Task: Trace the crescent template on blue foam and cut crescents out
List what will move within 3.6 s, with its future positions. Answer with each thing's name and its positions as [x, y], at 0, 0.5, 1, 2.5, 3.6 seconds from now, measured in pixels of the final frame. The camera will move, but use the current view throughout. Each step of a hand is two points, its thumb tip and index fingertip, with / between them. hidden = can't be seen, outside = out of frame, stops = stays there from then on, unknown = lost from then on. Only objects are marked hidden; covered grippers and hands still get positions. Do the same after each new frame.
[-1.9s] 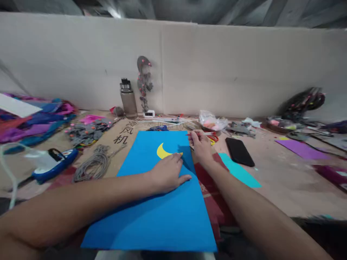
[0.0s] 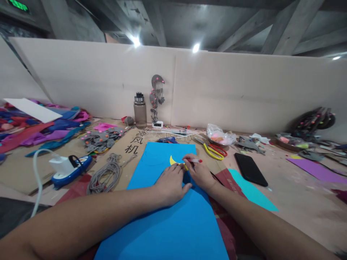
yellow crescent template: [175, 163] [181, 165] [183, 164] [185, 166] [185, 166]
red and clear pen: [194, 160] [203, 148] [202, 148] [205, 147] [208, 147]
right hand: [185, 160]/[182, 162] [197, 143]/[194, 146] [196, 145]/[194, 148] [198, 144]/[196, 147] [201, 143]/[199, 146]

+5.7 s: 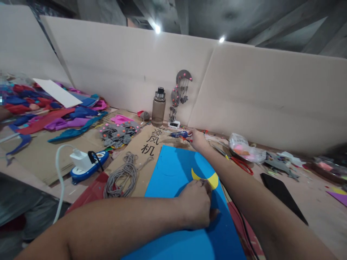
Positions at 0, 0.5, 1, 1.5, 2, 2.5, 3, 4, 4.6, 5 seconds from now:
red and clear pen: hidden [202, 143] [231, 186] [230, 176] [242, 172] [229, 173] [228, 174] [240, 174] stops
left hand: [221, 214]/[208, 192] [221, 212]/[209, 192] [220, 211]/[211, 189] [220, 211]/[211, 188] [220, 211]/[211, 191] [221, 210]/[213, 191] [221, 211]/[210, 188] [217, 209]/[207, 186] stops

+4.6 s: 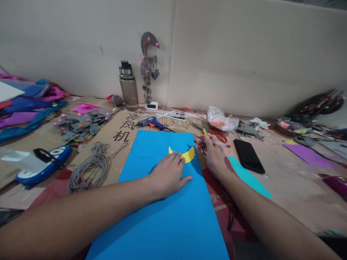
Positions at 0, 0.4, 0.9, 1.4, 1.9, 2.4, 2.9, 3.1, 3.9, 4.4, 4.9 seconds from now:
yellow crescent template: [184, 157] [184, 156] [184, 155] [184, 154] [186, 155] [188, 154] [188, 154] [191, 153] stops
red and clear pen: [212, 144] [213, 143] [211, 141] [208, 142] [206, 143] stops
left hand: [192, 178]/[184, 160] [193, 180]/[185, 159] [194, 180]/[188, 160] [194, 180]/[189, 160] [195, 178]/[191, 158] [196, 178]/[191, 158] [195, 179]/[191, 159] [198, 179]/[191, 161] [204, 179]/[195, 157] stops
right hand: [206, 135]/[202, 139] [206, 135]/[204, 139] [204, 136]/[200, 143] [199, 140]/[198, 146] [198, 141]/[197, 147] [198, 141]/[197, 146] [199, 140]/[196, 143] [199, 140]/[196, 144] [198, 141]/[197, 147] stops

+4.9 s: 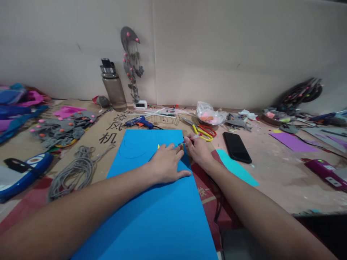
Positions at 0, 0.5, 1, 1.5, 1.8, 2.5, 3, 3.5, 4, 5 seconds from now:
left hand: [192, 174]/[184, 153] [192, 174]/[183, 153] [192, 174]/[183, 155] [191, 173]/[184, 154] [191, 174]/[183, 153] [191, 173]/[182, 157] [189, 177]/[181, 158] [186, 179]/[180, 159] [185, 180]/[179, 159] [181, 181]/[175, 162]
right hand: [186, 137]/[185, 143] [185, 137]/[185, 143] [185, 137]/[186, 144] [186, 138]/[186, 144] [186, 138]/[186, 145] [185, 139]/[187, 147] stops

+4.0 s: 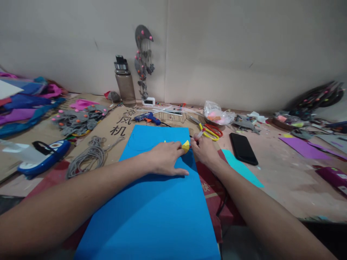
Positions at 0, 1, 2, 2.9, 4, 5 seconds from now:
yellow crescent template: [185, 147] [183, 148] [181, 149] stops
red and clear pen: [199, 135] hidden [191, 144] [198, 140] [207, 139] [201, 142]
left hand: [189, 175]/[184, 155] [185, 176]/[180, 158] [183, 174]/[179, 159] [176, 160]/[175, 157] [171, 161]/[173, 158] [170, 161]/[173, 157]

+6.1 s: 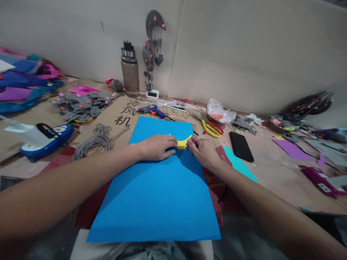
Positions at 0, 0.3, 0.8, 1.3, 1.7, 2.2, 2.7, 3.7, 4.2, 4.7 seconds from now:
yellow crescent template: [182, 144] [181, 144] [179, 145] [177, 144] [181, 145] [183, 145] [185, 144] [177, 144] stops
red and clear pen: [198, 138] [197, 137] [193, 136] [188, 136] [200, 134] [201, 140] [201, 139] [200, 135] [190, 135] [189, 134]
left hand: [175, 154]/[177, 150] [172, 154]/[177, 149] [167, 150]/[175, 147] [166, 150]/[174, 147] [167, 151]/[175, 146] [169, 152]/[176, 150] [182, 154]/[182, 149] [213, 178]/[196, 156] [213, 178]/[198, 157] [212, 178]/[198, 159]
right hand: [188, 140]/[191, 148] [186, 140]/[188, 148] [183, 140]/[184, 148] [178, 139]/[178, 146] [189, 133]/[186, 140] [192, 138]/[188, 141] [192, 137]/[188, 142] [191, 134]/[189, 141] [180, 137]/[180, 144] [178, 139]/[180, 148]

